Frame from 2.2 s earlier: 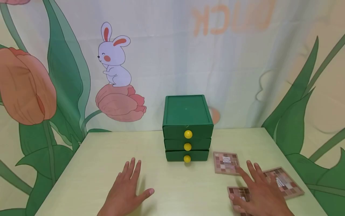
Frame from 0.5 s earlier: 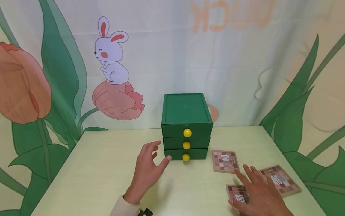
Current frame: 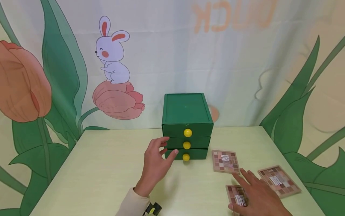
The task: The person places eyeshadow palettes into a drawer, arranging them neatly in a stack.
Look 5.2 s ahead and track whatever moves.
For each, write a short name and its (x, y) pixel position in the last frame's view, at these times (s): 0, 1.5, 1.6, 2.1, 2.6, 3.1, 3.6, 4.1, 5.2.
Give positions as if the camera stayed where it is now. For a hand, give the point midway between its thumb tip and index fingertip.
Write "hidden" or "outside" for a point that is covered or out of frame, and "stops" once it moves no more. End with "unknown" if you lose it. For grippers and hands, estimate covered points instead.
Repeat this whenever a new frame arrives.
green top drawer with yellow knob: (188, 130) (188, 130) (188, 130) (188, 130) (188, 130) (188, 132) (189, 134) (189, 138) (191, 151)
left hand: (173, 141) (188, 132) (188, 131) (189, 131) (189, 132) (189, 134) (190, 138) (191, 144) (193, 157)
right hand: (226, 182) (229, 188) (229, 188) (228, 187) (229, 182) (228, 183) (227, 184) (226, 186) (230, 188)

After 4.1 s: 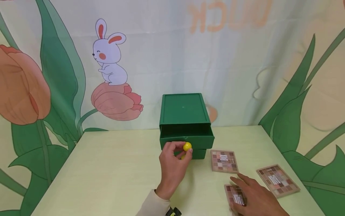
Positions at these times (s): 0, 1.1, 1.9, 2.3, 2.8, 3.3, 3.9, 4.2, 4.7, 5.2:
green top drawer with yellow knob: (187, 139) (189, 151) (189, 156) stops
left hand: (188, 144) (190, 157) (191, 163) (190, 162) (182, 164) (164, 159) (153, 136) (156, 130) (158, 121) (161, 119)

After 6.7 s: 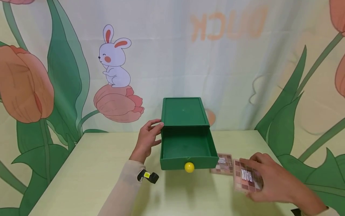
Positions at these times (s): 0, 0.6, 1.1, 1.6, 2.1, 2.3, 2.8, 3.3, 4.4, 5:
brown eyeshadow palette labeled BACK: (248, 176) (243, 159) (230, 147) (214, 141) (197, 137) (193, 137) (183, 139) (178, 139) (174, 146) (173, 150)
right hand: (236, 171) (233, 156) (221, 145) (206, 140) (190, 137) (186, 137) (177, 139) (172, 139) (169, 145) (168, 148)

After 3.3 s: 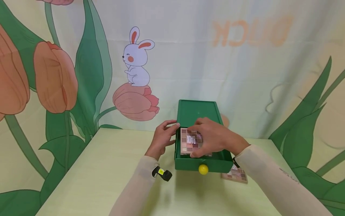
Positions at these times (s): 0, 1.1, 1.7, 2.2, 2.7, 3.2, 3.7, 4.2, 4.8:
brown eyeshadow palette labeled BACK: (193, 140) (188, 147) (187, 151) stops
right hand: (188, 140) (185, 146) (183, 149) (184, 148) (186, 144) (197, 141) (218, 139) (231, 143) (234, 147)

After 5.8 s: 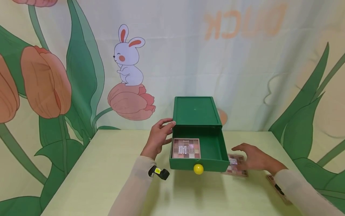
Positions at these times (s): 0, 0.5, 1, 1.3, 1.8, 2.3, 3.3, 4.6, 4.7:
pink-brown eyeshadow palette: (234, 165) (235, 165) (234, 165) (234, 165) (233, 165) (233, 164) (239, 159) (251, 139) (250, 138)
right hand: (228, 154) (227, 159) (225, 161) (225, 161) (225, 160) (224, 161) (231, 156) (243, 136) (243, 136)

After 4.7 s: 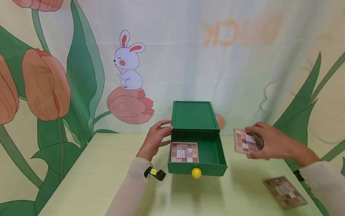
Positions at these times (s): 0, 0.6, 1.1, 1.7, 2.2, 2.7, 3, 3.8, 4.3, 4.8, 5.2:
pink-brown eyeshadow palette: (247, 142) (240, 141) (227, 140) (211, 141) (197, 144) (189, 148) (186, 149) stops
right hand: (240, 140) (232, 139) (221, 139) (205, 140) (193, 142) (187, 146) (184, 148) (183, 150) (183, 148) (195, 143) (210, 140)

